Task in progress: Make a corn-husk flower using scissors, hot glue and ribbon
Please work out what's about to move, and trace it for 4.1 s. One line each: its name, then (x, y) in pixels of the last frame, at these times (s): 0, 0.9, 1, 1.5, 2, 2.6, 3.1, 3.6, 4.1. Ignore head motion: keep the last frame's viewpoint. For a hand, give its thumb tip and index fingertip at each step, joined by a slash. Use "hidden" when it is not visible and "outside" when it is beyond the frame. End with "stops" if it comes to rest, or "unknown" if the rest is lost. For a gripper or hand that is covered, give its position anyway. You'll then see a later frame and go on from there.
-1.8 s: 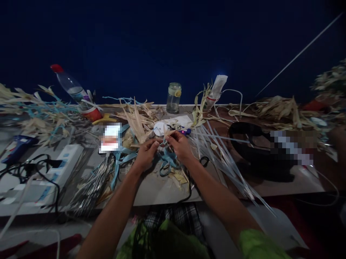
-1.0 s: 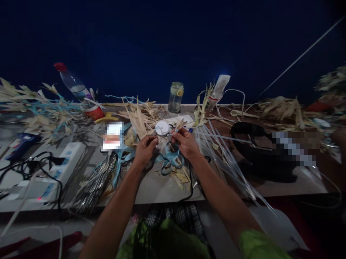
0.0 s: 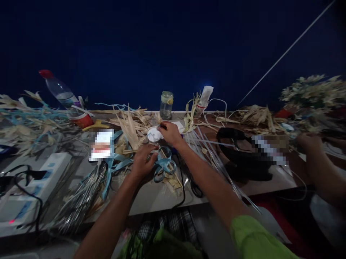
small round white container: (154, 134) (155, 135) (155, 135) (152, 136) (151, 123) stops
blue hot glue gun: (174, 141) (174, 141) (174, 141) (174, 141) (174, 141) (174, 141) (177, 141) (180, 134) (201, 126)

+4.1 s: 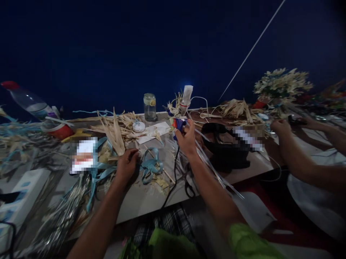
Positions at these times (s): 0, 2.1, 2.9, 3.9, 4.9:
blue hot glue gun: (179, 125) (185, 126) (182, 128) (169, 137) (169, 137)
left hand: (138, 153)/(139, 151) (142, 121)/(141, 121) unknown
right hand: (177, 129)/(188, 120) (182, 132)/(192, 121) (180, 133)/(189, 123) (168, 140)/(175, 130) (113, 150)/(120, 146)

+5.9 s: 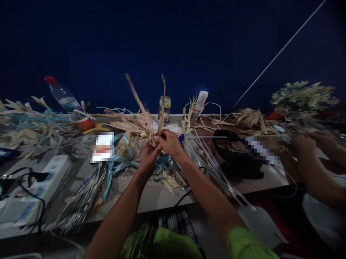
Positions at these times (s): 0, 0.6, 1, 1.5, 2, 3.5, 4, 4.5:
bunch of long dried corn husks: (150, 123) (133, 130) (133, 130) (138, 123) (120, 124) stops
corn husk petal piece: hidden hidden (154, 150) (177, 133) (172, 134) (161, 142) (162, 146) (162, 144)
left hand: (162, 147)/(158, 140) (142, 138)/(147, 137) (141, 138)/(146, 137) (147, 139)/(147, 143) (155, 143)/(154, 139) (153, 142)/(151, 145) (157, 145)/(156, 146) (160, 146)/(158, 148)
right hand: (157, 136)/(156, 136) (160, 148)/(157, 145) (158, 155)/(155, 153) (175, 138)/(172, 139) (171, 138)/(170, 141) (167, 141)/(167, 147) (166, 144)/(166, 146) (161, 146)/(160, 147)

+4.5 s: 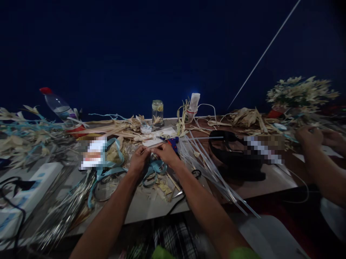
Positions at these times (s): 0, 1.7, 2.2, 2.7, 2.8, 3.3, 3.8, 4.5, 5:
black-handled scissors: (194, 176) (194, 176) (194, 176) (194, 176) (194, 176) (186, 173) (204, 164) (167, 147) (158, 148)
corn husk petal piece: (153, 147) (134, 146) (135, 146) hidden hidden hidden hidden (137, 147) (137, 146)
left hand: (150, 149)/(149, 152) (137, 144)/(136, 146) stops

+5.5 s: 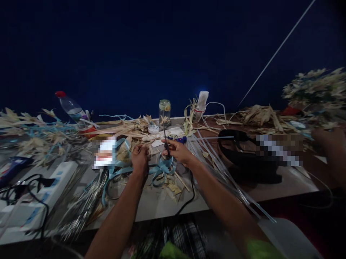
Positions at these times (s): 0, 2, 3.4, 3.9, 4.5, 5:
black-handled scissors: (167, 145) (163, 154) (173, 143) (167, 147) (169, 146) (161, 157)
corn husk petal piece: hidden hidden (163, 149) (159, 151) (155, 150) (146, 147)
right hand: (163, 152)/(161, 142) (161, 161)/(162, 157) (167, 147)/(169, 140) (163, 152)/(163, 143) (166, 149)/(166, 145) (160, 163)/(160, 159)

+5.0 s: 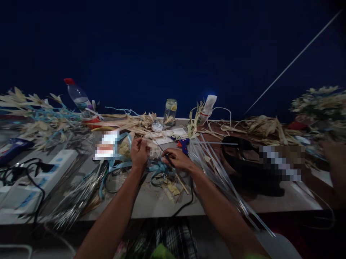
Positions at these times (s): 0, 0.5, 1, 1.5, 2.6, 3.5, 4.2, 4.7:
black-handled scissors: (166, 155) (165, 155) (165, 156) (164, 156) (175, 145) (178, 142) (170, 148) (174, 145)
corn husk petal piece: (149, 144) (151, 145) (151, 146) (151, 145) (151, 148) (164, 146) (164, 148) (167, 152)
left hand: (146, 138)/(143, 141) (147, 139)/(146, 139) (148, 139)/(148, 138) (147, 139)/(148, 138) (144, 138)/(144, 137) (159, 148)/(160, 145) (163, 149)/(160, 151) (166, 152)/(164, 152)
right hand: (162, 161)/(162, 158) (165, 163)/(163, 161) (165, 162)/(163, 162) (164, 164)/(163, 163) (170, 152)/(169, 147) (173, 149)/(174, 141) (167, 155)/(167, 143) (171, 150)/(174, 136)

